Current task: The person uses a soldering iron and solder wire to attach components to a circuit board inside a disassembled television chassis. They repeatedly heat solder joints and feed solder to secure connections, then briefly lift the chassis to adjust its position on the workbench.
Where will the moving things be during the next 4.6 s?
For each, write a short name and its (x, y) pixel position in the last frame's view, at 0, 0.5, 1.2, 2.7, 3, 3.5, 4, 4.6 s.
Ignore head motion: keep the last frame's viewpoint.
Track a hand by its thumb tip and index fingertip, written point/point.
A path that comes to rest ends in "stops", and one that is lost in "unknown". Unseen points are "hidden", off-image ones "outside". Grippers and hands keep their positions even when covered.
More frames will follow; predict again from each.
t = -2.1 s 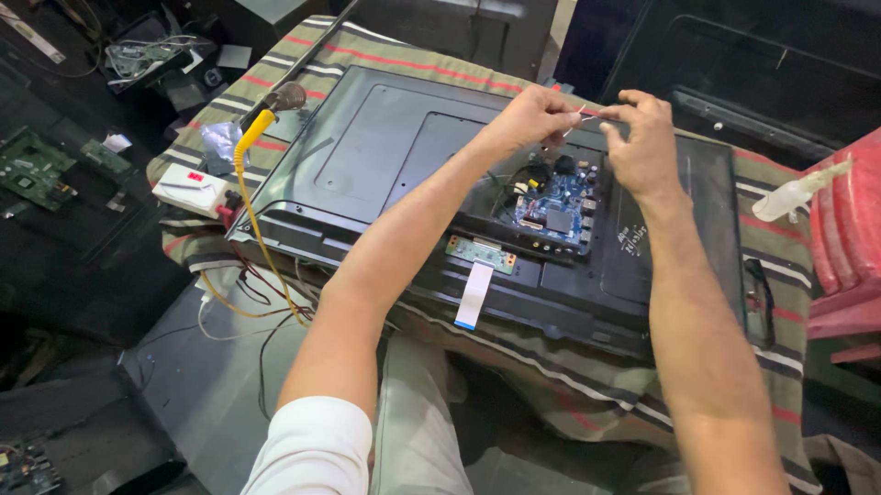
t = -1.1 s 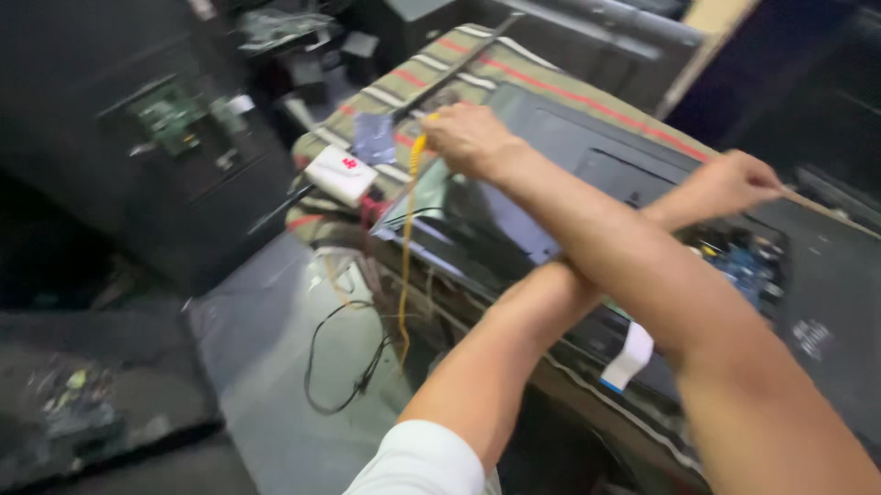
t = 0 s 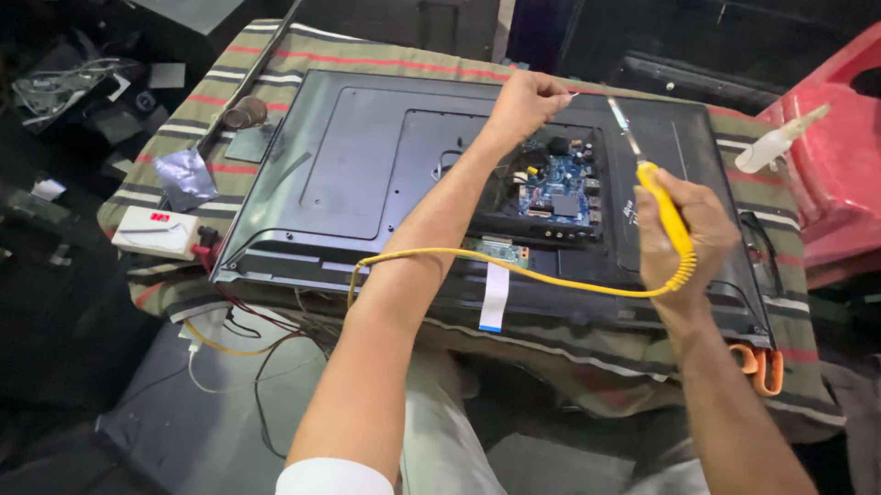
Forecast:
yellow soldering iron: (651, 180) (628, 183) (616, 187) (609, 186) (608, 185) (608, 184) (668, 96) (598, 87)
right hand: (645, 194)/(658, 181) (620, 192)/(635, 170) (609, 201)/(618, 173) (600, 202)/(608, 176) (599, 204)/(606, 176) (599, 202)/(606, 175) (643, 123)/(646, 101) (582, 120)/(582, 100)

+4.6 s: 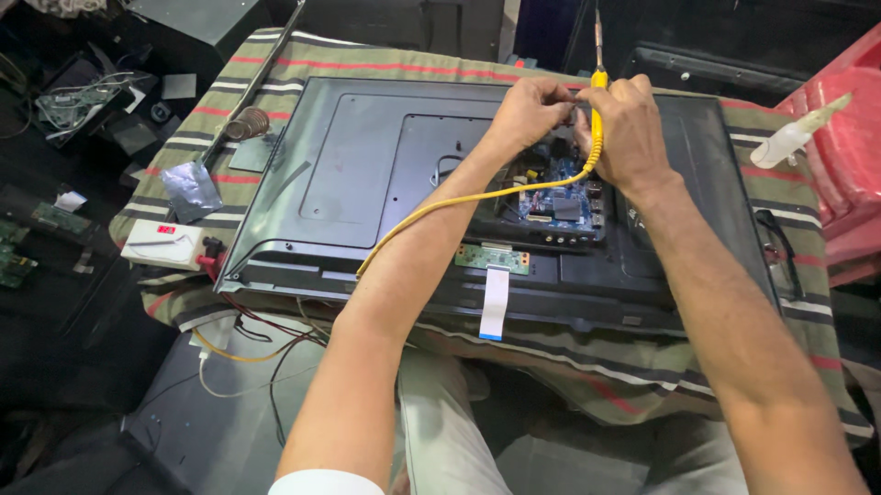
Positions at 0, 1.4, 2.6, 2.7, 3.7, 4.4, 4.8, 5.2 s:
yellow soldering iron: (599, 83) (666, 90) (669, 197) (669, 193) (659, 196) (656, 194) (653, 195) (648, 193)
short piece of solder wire: (577, 100) (567, 97) (580, 119) (578, 114) (575, 103) stops
left hand: (579, 102)/(579, 99) (574, 96)/(572, 91) (580, 132)/(585, 129) (581, 131)/(583, 131) stops
right hand: (583, 118)/(582, 97) (640, 95)/(648, 104) (676, 200)/(667, 184) (677, 197)/(668, 183) (663, 197)/(651, 182) (658, 194)/(646, 181) stops

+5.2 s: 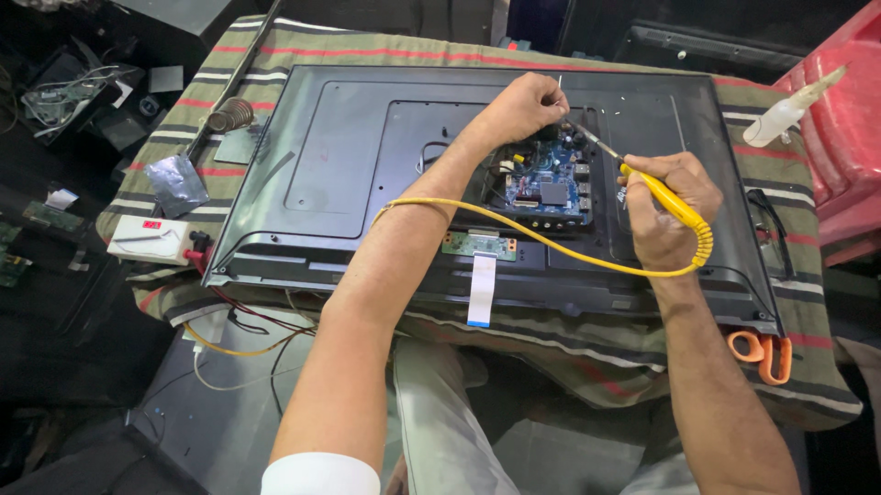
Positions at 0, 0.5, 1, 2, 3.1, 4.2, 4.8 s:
yellow soldering iron: (635, 175) (644, 173) (642, 173) (655, 172) (631, 177) (641, 178) (646, 175)
left hand: (574, 108)/(570, 109) (571, 104)/(569, 103) (573, 108)/(570, 108) (575, 109)/(570, 108) (571, 104)/(564, 103) (560, 103)/(571, 90) (561, 114)/(559, 113)
right hand: (641, 175)/(630, 160) (646, 172)/(636, 158) (642, 173)/(631, 158) (656, 172)/(647, 155) (629, 176)/(624, 159) (642, 179)/(637, 160) (651, 177)/(645, 159)

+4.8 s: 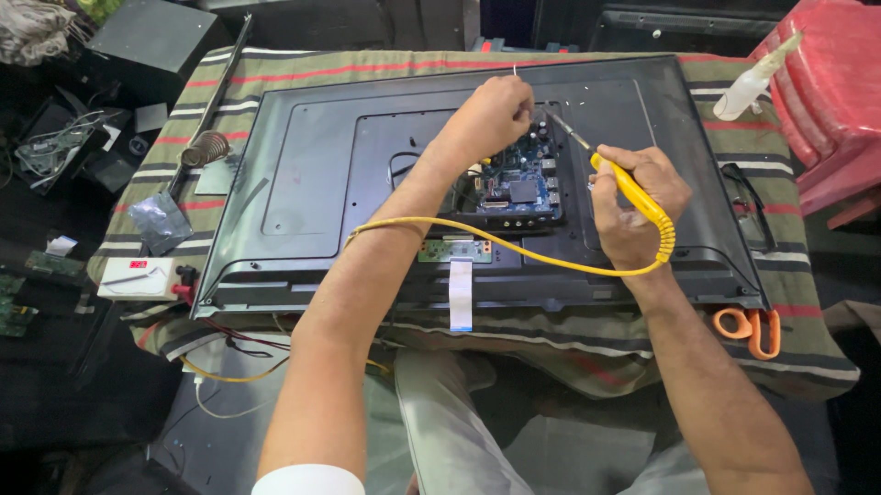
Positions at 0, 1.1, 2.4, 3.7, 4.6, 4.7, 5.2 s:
yellow soldering iron: (604, 166) (605, 165) (598, 171) (566, 84) stops
left hand: (524, 114)/(522, 112) (519, 101)/(524, 95) (538, 117)/(537, 115) (550, 111)/(550, 109) (546, 109)/(539, 107) stops
right hand: (609, 167)/(601, 151) (608, 167)/(602, 149) (601, 172)/(593, 154) (553, 115)/(547, 99) (554, 116)/(547, 108) (552, 118)/(549, 110) (559, 116)/(555, 108)

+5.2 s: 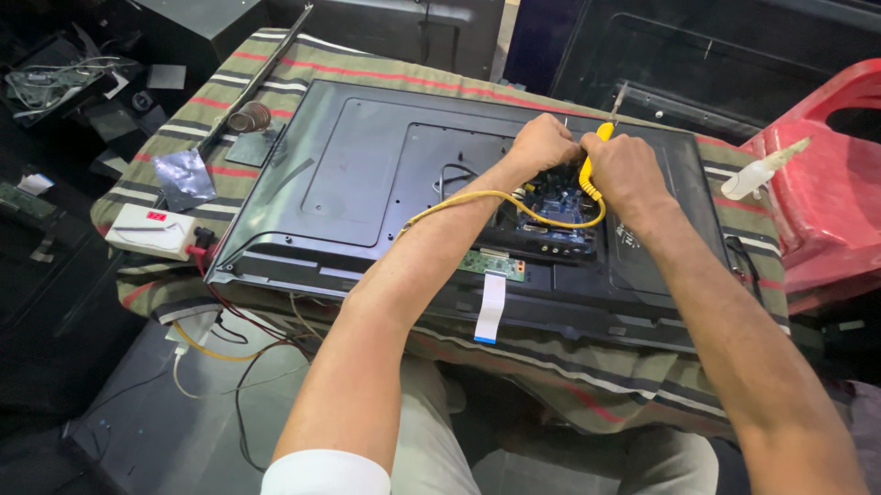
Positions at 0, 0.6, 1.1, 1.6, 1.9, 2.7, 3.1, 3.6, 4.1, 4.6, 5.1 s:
yellow soldering iron: (604, 133) (625, 136) (606, 138) (607, 137) (609, 136) (683, 179) (660, 207) (656, 208) (653, 206) (650, 206) (659, 203)
right hand: (595, 162)/(592, 154) (603, 149)/(601, 141) (585, 162)/(587, 149) (592, 157)/(591, 154) (593, 163)/(592, 153) (702, 169)/(678, 161) (691, 199)/(658, 197) (687, 200)/(653, 199) (684, 196)/(650, 194) (680, 197)/(647, 197) (690, 196)/(656, 192)

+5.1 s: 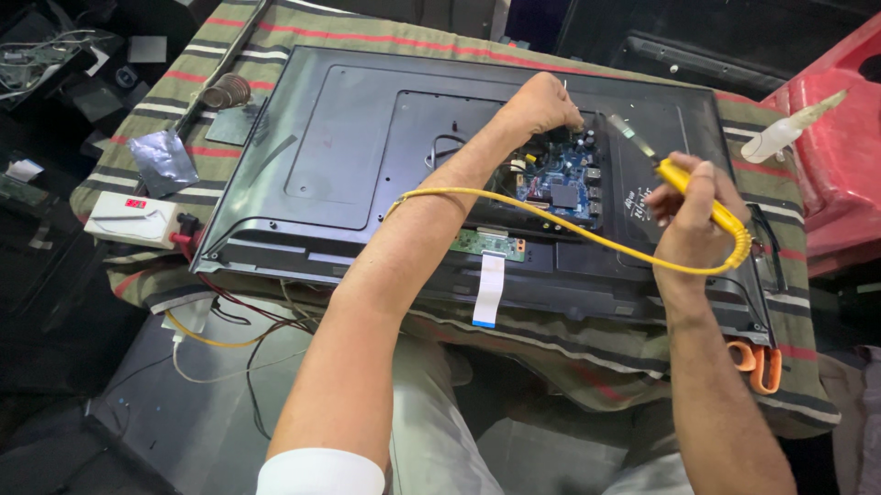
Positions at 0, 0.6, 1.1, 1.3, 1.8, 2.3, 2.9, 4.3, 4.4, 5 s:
yellow soldering iron: (673, 173) (622, 101) (611, 99) (612, 102) (614, 102) (624, 99) (687, 122) (190, 82) (176, 82) (187, 115)
left hand: (590, 124)/(584, 120) (594, 125)/(589, 123) (600, 111)/(588, 118) (602, 114)/(590, 118) (604, 111)/(585, 117) (597, 119)/(579, 118) (586, 114)/(594, 114) (599, 103)/(611, 87) (600, 103)/(612, 87) (591, 112)/(598, 104)
right hand: (709, 165)/(670, 161) (598, 124)/(601, 109) (596, 131)/(592, 111) (595, 128)/(592, 115) (593, 138)/(598, 118) (599, 120)/(606, 116) (673, 109)/(676, 127) (159, 89)/(183, 88) (137, 90)/(158, 85) (261, 99)/(234, 68)

